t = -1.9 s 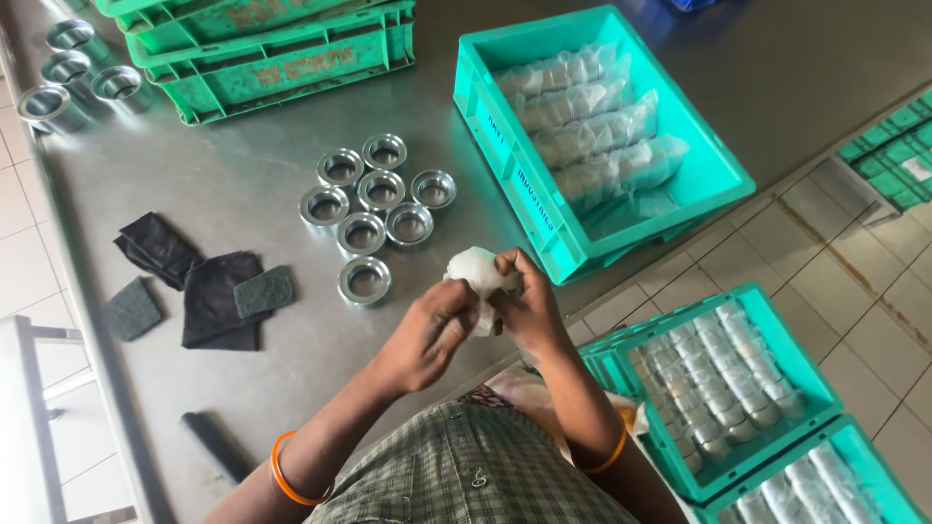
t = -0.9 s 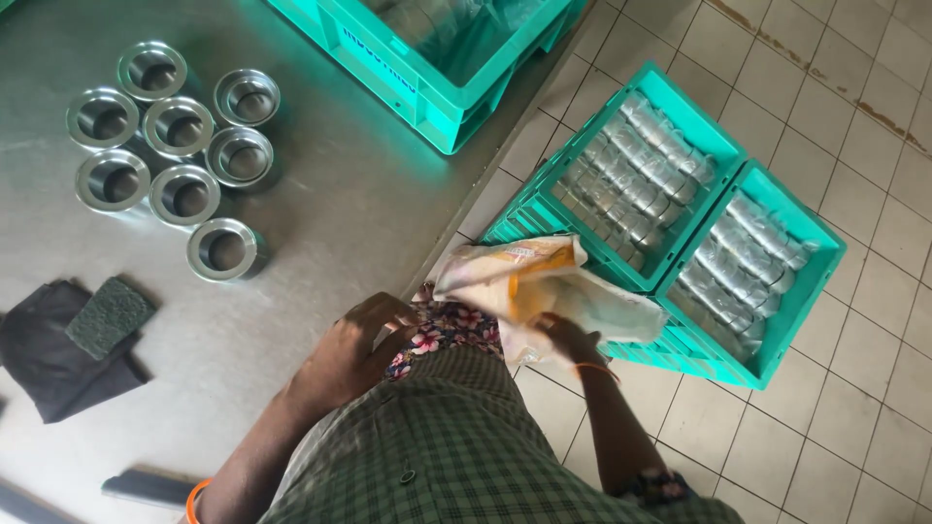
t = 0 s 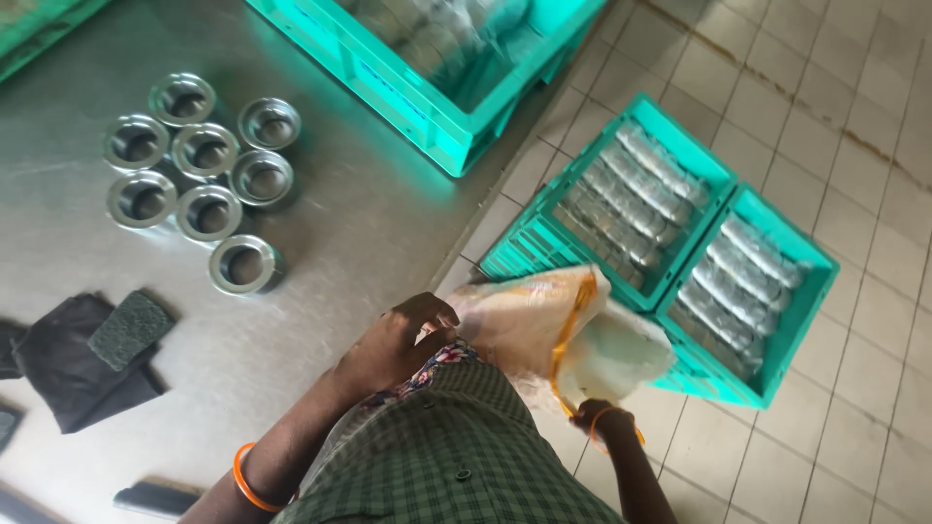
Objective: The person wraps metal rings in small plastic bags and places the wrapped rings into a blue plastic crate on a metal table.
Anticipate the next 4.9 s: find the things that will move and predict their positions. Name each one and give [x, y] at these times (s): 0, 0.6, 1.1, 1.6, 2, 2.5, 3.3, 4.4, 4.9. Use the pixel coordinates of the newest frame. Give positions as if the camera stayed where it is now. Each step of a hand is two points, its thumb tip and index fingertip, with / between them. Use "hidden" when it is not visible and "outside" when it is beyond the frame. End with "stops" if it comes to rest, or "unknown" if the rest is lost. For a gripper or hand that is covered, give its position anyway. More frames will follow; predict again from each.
white sack with orange trim: [561, 335] [538, 255] hidden hidden hidden hidden hidden hidden hidden
shiny metal ring: hidden [413, 41] [435, 88] [453, 78] [372, 126] [363, 196] [375, 208] [323, 222] [280, 215]
shiny metal ring: [261, 178] [261, 178] [261, 178] [261, 178] [261, 178] [261, 178] [261, 178] [261, 178] [239, 164]
bunch of clear plastic bags: hidden hidden hidden [452, 102] [376, 157] [373, 208] [371, 212] [516, 99] [530, 83]
left hand: [450, 335]/[452, 323] [380, 219]/[369, 202] [302, 153]/[273, 123] [349, 95]/[343, 83] [307, 136]/[346, 95] [297, 189]/[293, 151] [315, 205]/[363, 173] [356, 225]/[320, 197] [322, 204]/[292, 173]
right hand: [572, 415]/[584, 413] [440, 65]/[413, 51] [464, 117]/[459, 96] [460, 96]/[454, 57] [391, 149]/[385, 108] [355, 179]/[336, 179] [377, 191]/[372, 186] [453, 91]/[440, 90] [462, 109]/[457, 110]

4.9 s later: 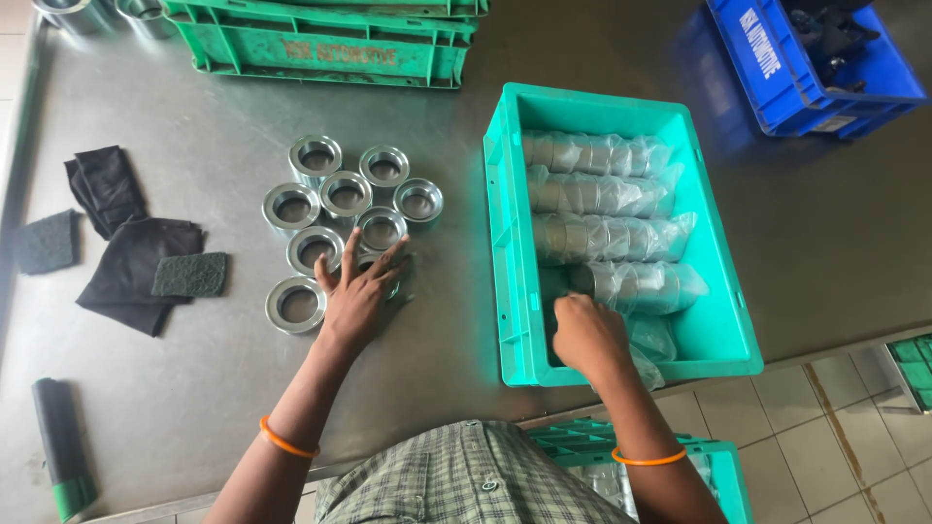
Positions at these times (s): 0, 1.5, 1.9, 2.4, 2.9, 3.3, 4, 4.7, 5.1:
shiny metal ring: [371, 282] [343, 250] stops
shiny metal ring: [565, 309] [436, 335] [445, 344] [434, 339] [433, 313] [422, 260] [414, 256] stops
shiny metal ring: hidden [571, 300] [571, 300] [571, 300] [571, 300] [575, 290] [492, 309] [439, 328] [436, 334]
bunch of clear plastic bags: [641, 357] [497, 413] [505, 414] [490, 418] [638, 305] [629, 339] [544, 386] [482, 401] [472, 377]
left hand: [407, 297]/[409, 260] [432, 311]/[449, 261] [423, 315]/[456, 303] [396, 298]/[455, 298] [408, 288]/[426, 297] [425, 293]/[425, 272] [454, 275]/[496, 261] [401, 308]/[449, 280] [403, 293]/[472, 302]
right hand: [570, 325]/[566, 321] [444, 375]/[436, 342] [467, 339]/[450, 317] [430, 366]/[425, 329] [648, 262]/[677, 230] [571, 301]/[579, 275] [513, 307]/[519, 283] [424, 374]/[446, 292] [444, 353]/[452, 315]

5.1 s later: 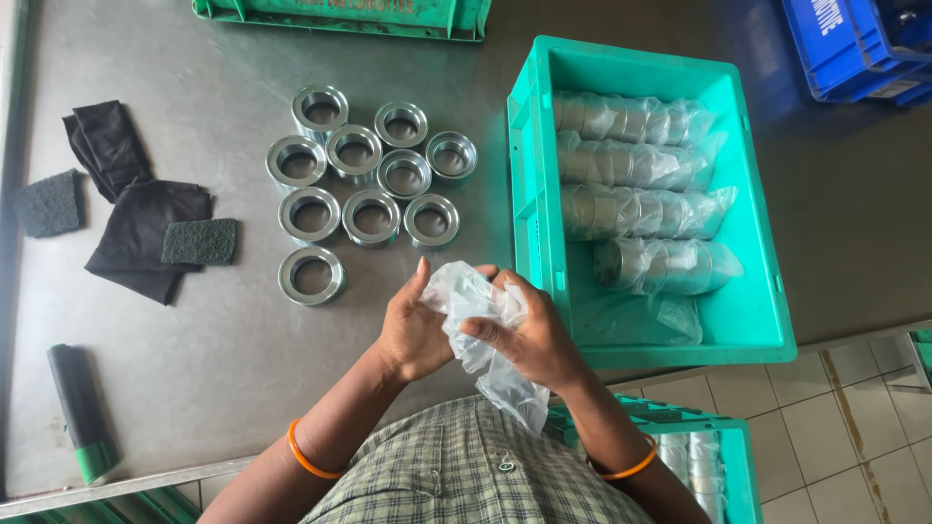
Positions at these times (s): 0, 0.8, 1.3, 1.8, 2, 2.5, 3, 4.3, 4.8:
shiny metal ring: [454, 303] [439, 291] [388, 258] [375, 239] stops
shiny metal ring: [609, 263] [609, 263] [606, 276] [604, 254] [476, 306] [443, 337] [446, 308] [454, 261] [457, 252]
shiny metal ring: hidden hidden hidden hidden [615, 268] [615, 268] [615, 268] [596, 275] [463, 317]
bunch of clear plastic bags: [492, 349] [706, 309] [672, 331] [644, 329] [550, 380] [494, 372] [486, 348] [653, 304] [542, 387]
left hand: [419, 258]/[490, 270] [413, 256]/[443, 272] [381, 293]/[392, 273] [450, 283]/[486, 278] [448, 267]/[489, 264] [414, 261]/[440, 262] [411, 269]/[469, 278] [436, 256]/[443, 237] [427, 275]/[477, 272]
right hand: [464, 323]/[472, 284] [710, 241]/[728, 220] [604, 296]/[588, 260] [633, 270]/[644, 221] [495, 341]/[515, 305] [474, 326]/[467, 312] [467, 321]/[492, 313] [611, 272]/[611, 257] [466, 372]/[478, 314]

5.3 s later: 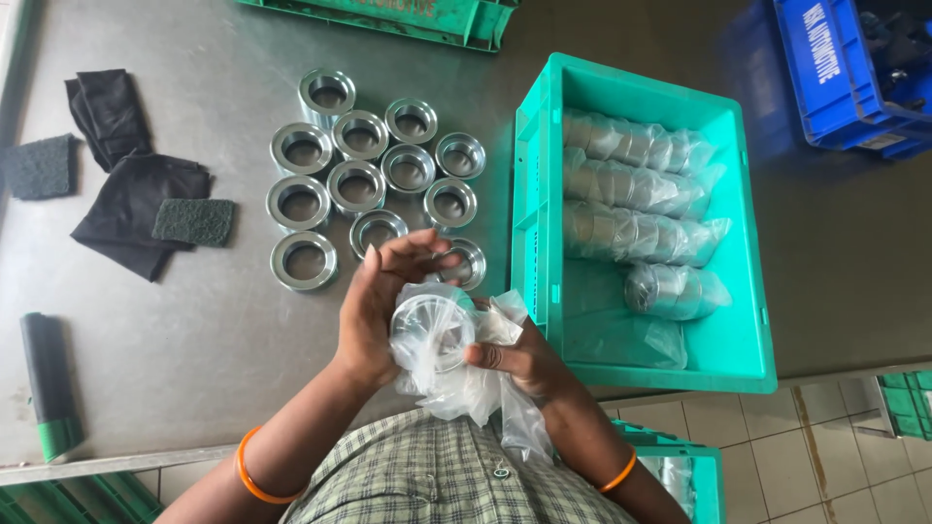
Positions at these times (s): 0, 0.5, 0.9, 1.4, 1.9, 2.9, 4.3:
shiny metal ring: [379, 234] [379, 234] [379, 234] [379, 234] [396, 202] [408, 199] [408, 199]
shiny metal ring: [433, 332] [443, 324] [437, 322] [395, 295] [414, 254] hidden [422, 247]
shiny metal ring: [641, 288] [641, 288] [637, 289] [633, 290] [629, 277] [440, 304] [372, 285]
bunch of clear plastic bags: [488, 386] [475, 349] [705, 305] [687, 347] [655, 322] [470, 372] [709, 344]
left hand: [374, 257]/[438, 243] [411, 271]/[471, 282] [426, 291]/[442, 281] [431, 305]/[427, 249] [471, 275]/[454, 213] [396, 245]/[456, 227] [381, 321]/[378, 301]
right hand: [467, 354]/[446, 307] [456, 343]/[483, 338] [743, 270]/[793, 216] [628, 307]/[621, 277] [634, 287]/[641, 272] [464, 328]/[455, 298] [669, 297]/[682, 273]

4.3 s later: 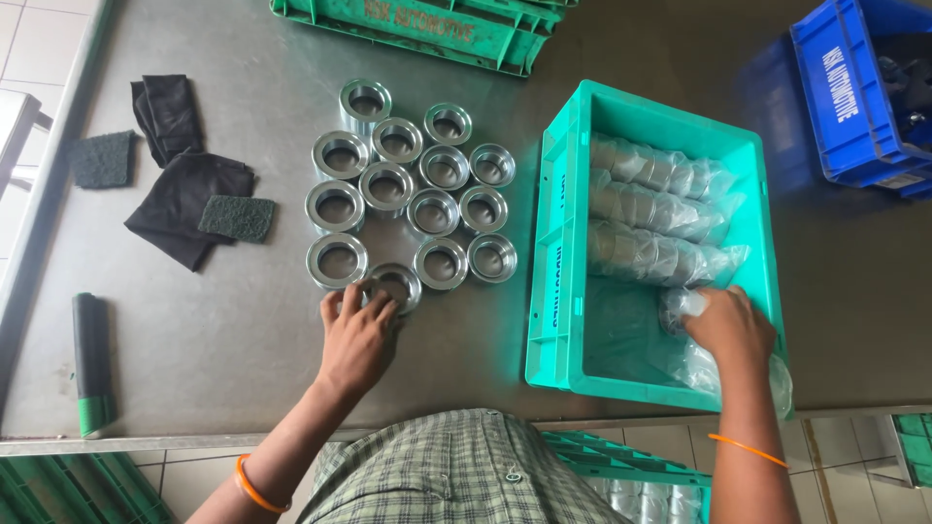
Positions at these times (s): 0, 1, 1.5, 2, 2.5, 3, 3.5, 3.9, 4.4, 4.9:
shiny metal ring: [392, 288] [381, 216] stops
shiny metal ring: [679, 309] [422, 273] [427, 302] [446, 303] [390, 294] [389, 266] [244, 246] stops
shiny metal ring: hidden [694, 307] [694, 307] [694, 307] [698, 302] [687, 301] [712, 282] [464, 277] [441, 317] [446, 293]
bunch of clear plastic bags: [721, 367] [521, 368] [479, 368] [514, 338] [722, 348] [708, 350] [707, 334] [515, 378] [570, 296] [620, 361]
left hand: [397, 324]/[396, 305] [393, 245]/[430, 235] [376, 241]/[455, 234] [416, 262]/[460, 270] [405, 322]/[411, 287] [427, 283]/[417, 241] [515, 265]/[502, 223] [440, 254]/[482, 242] [447, 295]/[454, 286] [446, 324]/[485, 292]
right hand: [682, 318]/[695, 294] [480, 329]/[492, 270] [471, 319]/[459, 295] [523, 310]/[539, 301] [695, 289]/[740, 272] [685, 303]/[707, 285] [718, 277]/[739, 263] [465, 320]/[502, 282] [584, 272]/[617, 255] [649, 335]/[689, 322]

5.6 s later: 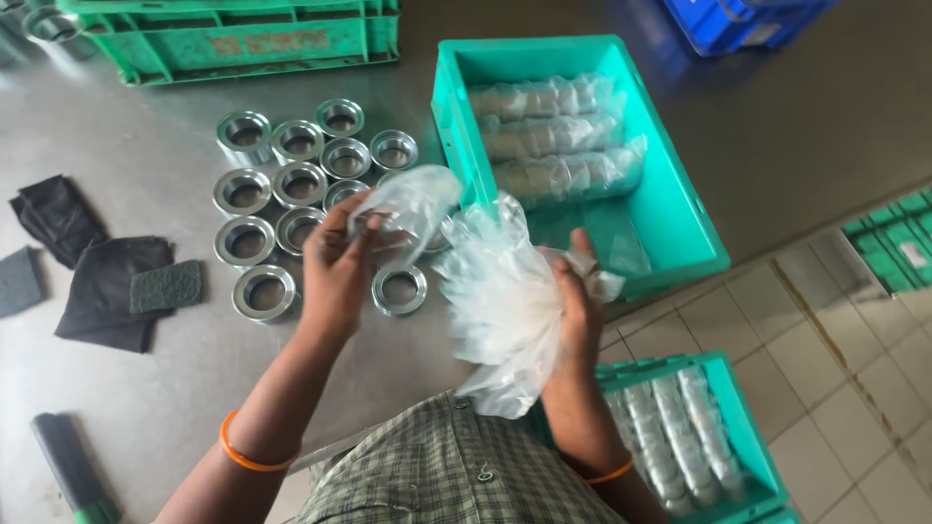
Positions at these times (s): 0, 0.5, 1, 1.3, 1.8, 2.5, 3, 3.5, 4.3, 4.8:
bunch of clear plastic bags: [507, 306] outside outside outside outside [232, 496] [246, 490] [275, 483] [305, 484] [340, 431]
single clear plastic bag: [408, 207] [312, 279] [307, 351] [332, 366] [299, 378] [315, 411] [308, 412] [327, 422] [312, 419] [340, 417]
left hand: [373, 219]/[377, 193] [276, 290]/[281, 257] [275, 354]/[297, 308] [299, 366]/[324, 318] [270, 381]/[294, 326] [288, 415]/[307, 364] [261, 418]/[297, 378] [276, 438]/[313, 402] [265, 449]/[287, 426] [308, 427]/[331, 417]
right hand: [554, 267]/[574, 229] outside/[300, 507] outside outside outside [246, 517]/outside [267, 507]/[246, 502] [289, 492]/[278, 476] [303, 501]/[320, 473] [345, 429]/[375, 420]

